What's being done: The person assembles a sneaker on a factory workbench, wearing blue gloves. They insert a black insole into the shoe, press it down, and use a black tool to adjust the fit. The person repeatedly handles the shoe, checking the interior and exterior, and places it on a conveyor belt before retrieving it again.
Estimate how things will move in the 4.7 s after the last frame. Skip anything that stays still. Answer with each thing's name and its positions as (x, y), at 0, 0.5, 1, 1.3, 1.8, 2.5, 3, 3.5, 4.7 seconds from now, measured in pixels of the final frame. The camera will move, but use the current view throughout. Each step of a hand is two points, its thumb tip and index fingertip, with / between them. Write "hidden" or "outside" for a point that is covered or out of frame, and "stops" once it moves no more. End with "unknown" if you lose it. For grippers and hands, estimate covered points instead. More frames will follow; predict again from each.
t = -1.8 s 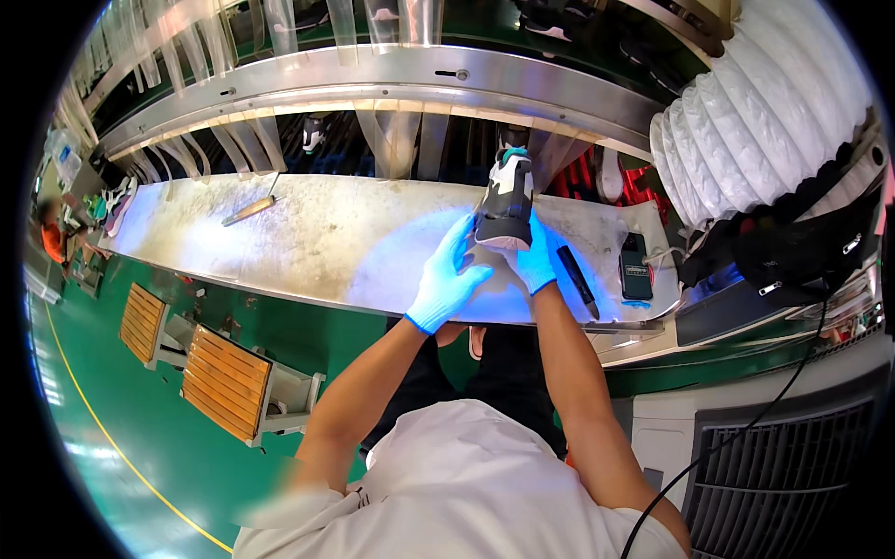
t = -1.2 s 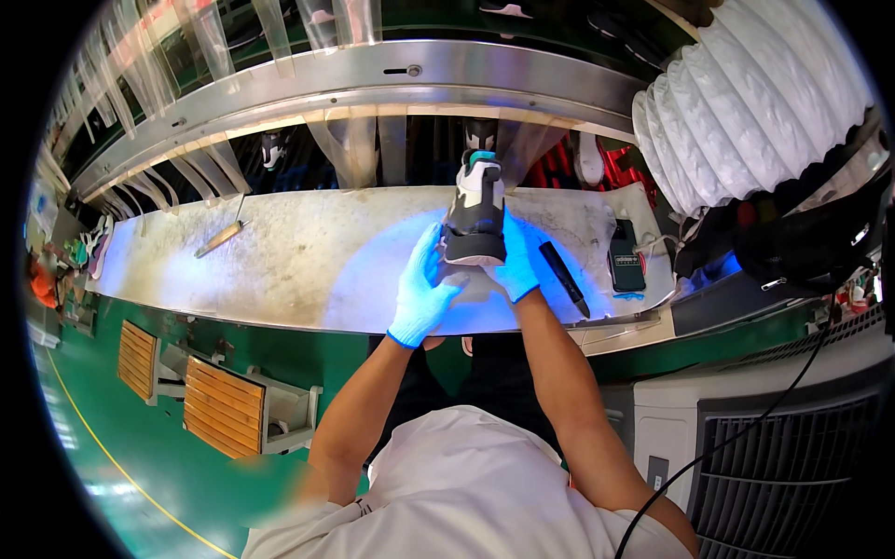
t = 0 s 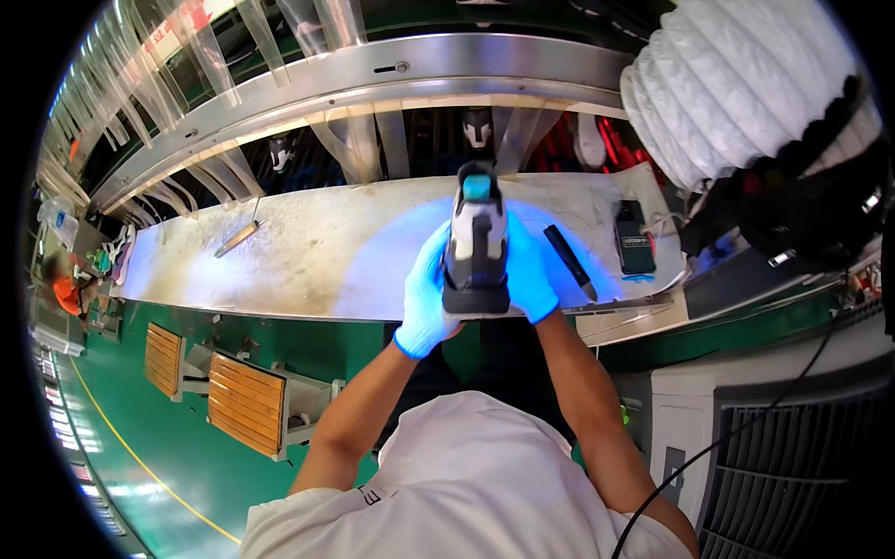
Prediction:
black, grey and white sneaker on a teal last: (475, 245) (566, 96) (523, 91) (486, 108) (489, 261) (496, 258) (498, 284) (495, 277) (532, 270)
left hand: (478, 270)/(450, 219) (567, 165)/(528, 76) (530, 152)/(495, 76) (503, 175)/(463, 99) (425, 285)/(456, 202) (464, 306)/(458, 242) (464, 317)/(469, 252) (459, 315)/(469, 245) (498, 290)/(496, 264)
right hand: (480, 245)/(483, 207) (600, 88)/(560, 72) (516, 115)/(527, 72) (515, 104)/(496, 87) (496, 290)/(474, 249) (543, 294)/(527, 213) (527, 322)/(526, 242) (507, 292)/(514, 239) (588, 266)/(551, 211)

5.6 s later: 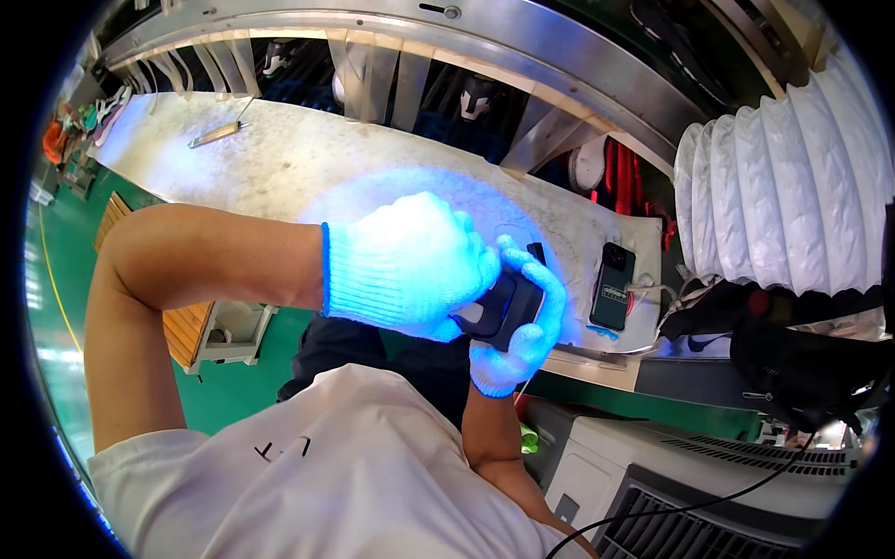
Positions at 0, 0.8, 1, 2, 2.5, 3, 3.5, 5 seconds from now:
black, grey and white sneaker on a teal last: (499, 305) (501, 312) (498, 313) (495, 301) (511, 333) (453, 314) (444, 290) (349, 259)
black-handled knife tool: (537, 257) (537, 257) (537, 257) (537, 257) (537, 257) (537, 257) (537, 257) (415, 243)
left hand: (441, 322)/(456, 268) (441, 326)/(459, 276) (442, 323)/(456, 277) (507, 294)/(525, 276) (469, 333)/(463, 312) (421, 363)/(454, 325) (430, 359)/(463, 323) (340, 335)/(350, 232)
right hand: (539, 335)/(525, 261) (550, 337)/(528, 271) (538, 337)/(519, 266) (602, 291)/(582, 258) (522, 336)/(532, 279) (488, 410)/(546, 319) (491, 364)/(501, 322) (479, 180)/(434, 199)

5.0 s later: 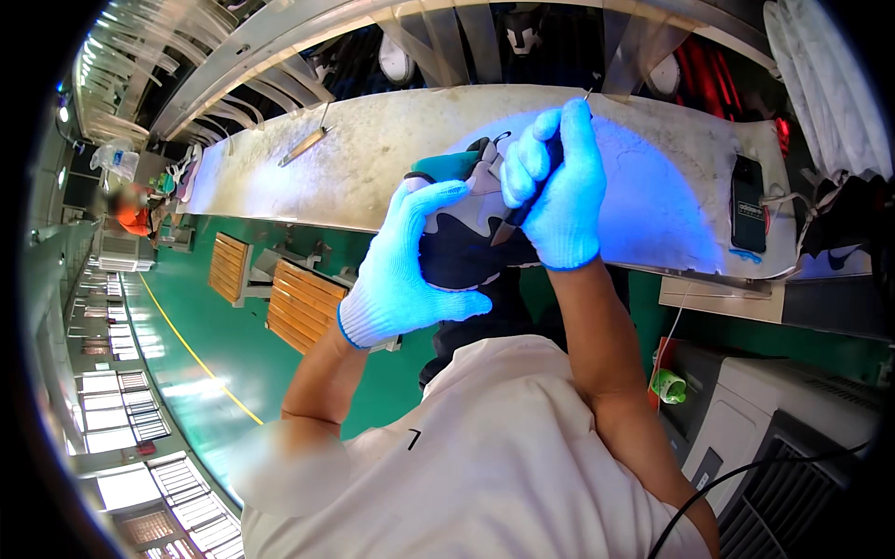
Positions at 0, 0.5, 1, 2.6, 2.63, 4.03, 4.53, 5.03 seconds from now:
black, grey and white sneaker on a teal last: (473, 217) (470, 211) (453, 209) (582, 195) (592, 197) (547, 167) (575, 206) (595, 218)
black-handled knife tool: (538, 179) (542, 179) (509, 153) (792, 231) (784, 233) (704, 283) (646, 211) (648, 215)
left hand: (478, 299)/(467, 188) (473, 285)/(456, 194) (467, 282)/(442, 202) (516, 210)/(545, 148) (535, 210)/(571, 141) (714, 268)/(725, 187) (532, 247)/(541, 162) (551, 255)/(569, 141)
right hand: (586, 103)/(545, 132) (582, 105)/(563, 133) (486, 105)/(493, 126) (751, 197)/(755, 185) (748, 196)/(751, 185) (695, 247)/(695, 242) (607, 181)/(614, 190) (603, 194)/(606, 197)

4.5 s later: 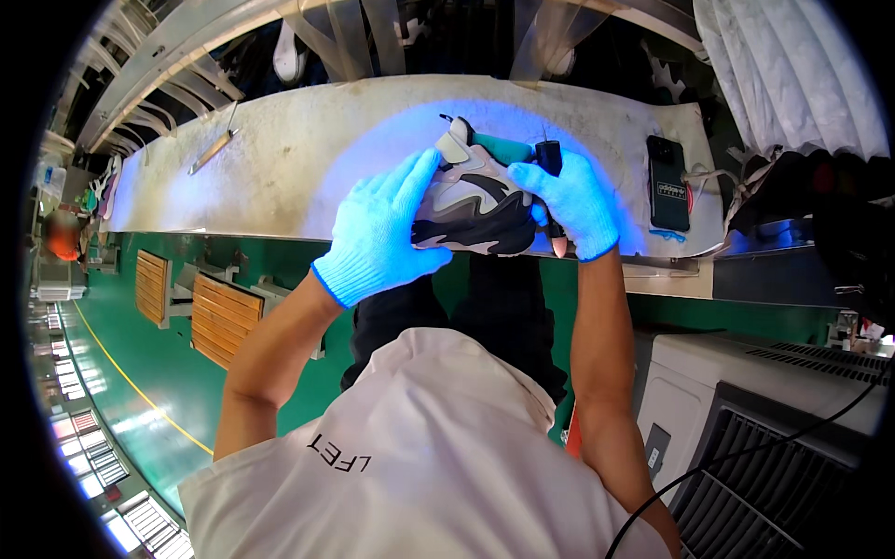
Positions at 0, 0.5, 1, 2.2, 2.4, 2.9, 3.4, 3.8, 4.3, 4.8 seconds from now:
black, grey and white sneaker on a teal last: (468, 196) (489, 207) (495, 197) (506, 189) (508, 187) (503, 208) (497, 195) (497, 193) (494, 211) (483, 211)
black-handled knife tool: (552, 196) (554, 199) (587, 226) (574, 222) (573, 224) (553, 240) (538, 236) (537, 227) (578, 184) (578, 184)
left hand: (433, 242)/(437, 153) (453, 249)/(466, 129) (464, 250)/(469, 136) (473, 247)/(464, 134) (479, 254)/(464, 137) (474, 258)/(462, 152) (474, 270)/(458, 168) (480, 264)/(465, 156) (465, 265)/(465, 166) (466, 275)/(470, 190)
right hand: (510, 168)/(519, 177) (505, 182)/(509, 184) (618, 169)/(592, 171) (591, 176)/(579, 194) (589, 179)/(575, 198) (577, 185)/(557, 208) (542, 187)/(522, 203) (517, 179)/(513, 206) (518, 251)/(534, 185) (490, 282)/(494, 229)

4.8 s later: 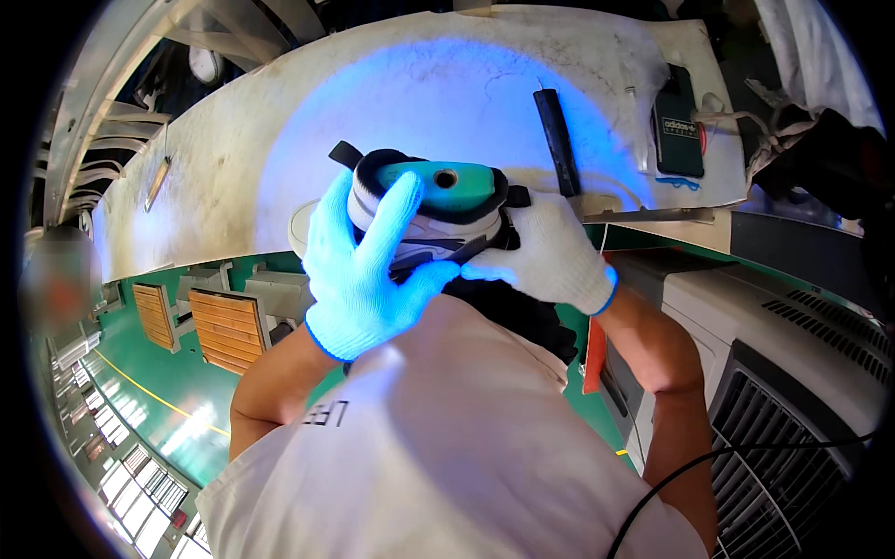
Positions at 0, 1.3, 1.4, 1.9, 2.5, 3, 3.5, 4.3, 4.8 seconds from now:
black, grey and white sneaker on a teal last: (427, 217) (386, 248) (386, 241) (420, 124) (414, 97) (397, 144) (296, 276) (233, 243) (284, 258)
black-handled knife tool: (558, 145) (558, 145) (558, 145) (555, 120) (504, 169) (530, 174) (556, 179) stops
left hand: (438, 260)/(416, 171) (403, 302)/(403, 286) (392, 298)/(395, 274) (422, 156)/(369, 31) (388, 156)/(368, 64) (373, 202)/(340, 138) (345, 273)/(259, 252) (304, 274)/(218, 220) (365, 287)/(248, 230)
right hand: (467, 267)/(463, 201) (471, 273)/(464, 215) (450, 265)/(464, 197) (523, 123)/(577, 85) (475, 165)/(495, 160) (467, 219)/(514, 98) (360, 347)/(340, 239) (269, 314)/(263, 216) (342, 314)/(325, 214)

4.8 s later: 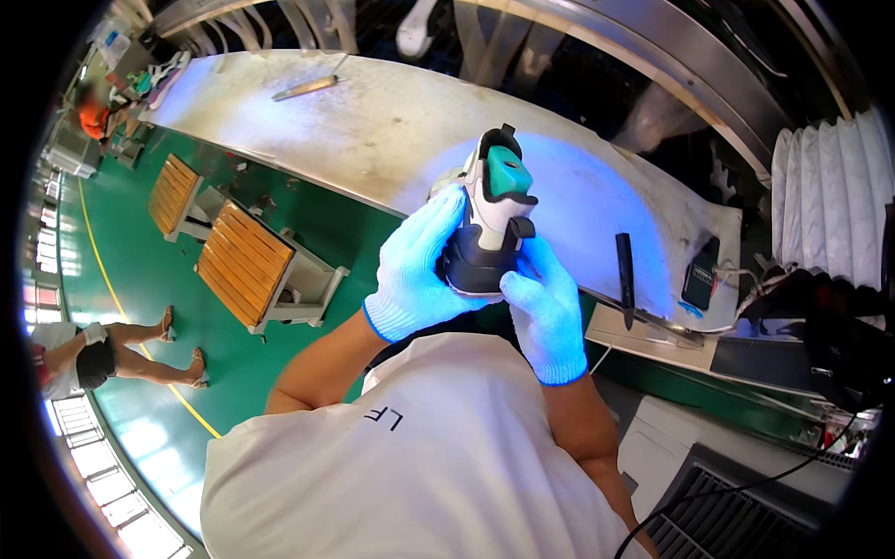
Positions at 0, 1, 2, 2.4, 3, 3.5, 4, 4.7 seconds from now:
black, grey and white sneaker on a teal last: (489, 221) (507, 209) (676, 135) hidden hidden hidden hidden hidden
left hand: (502, 281)/(466, 186) (480, 176)/(471, 133) (521, 144)/(499, 87) (462, 190)/(453, 162) outside outside (373, 44)/(367, 38) (428, 49)/(418, 37)
right hand: (509, 280)/(505, 217) (522, 276)/(555, 219) (630, 209)/(644, 178) unknown

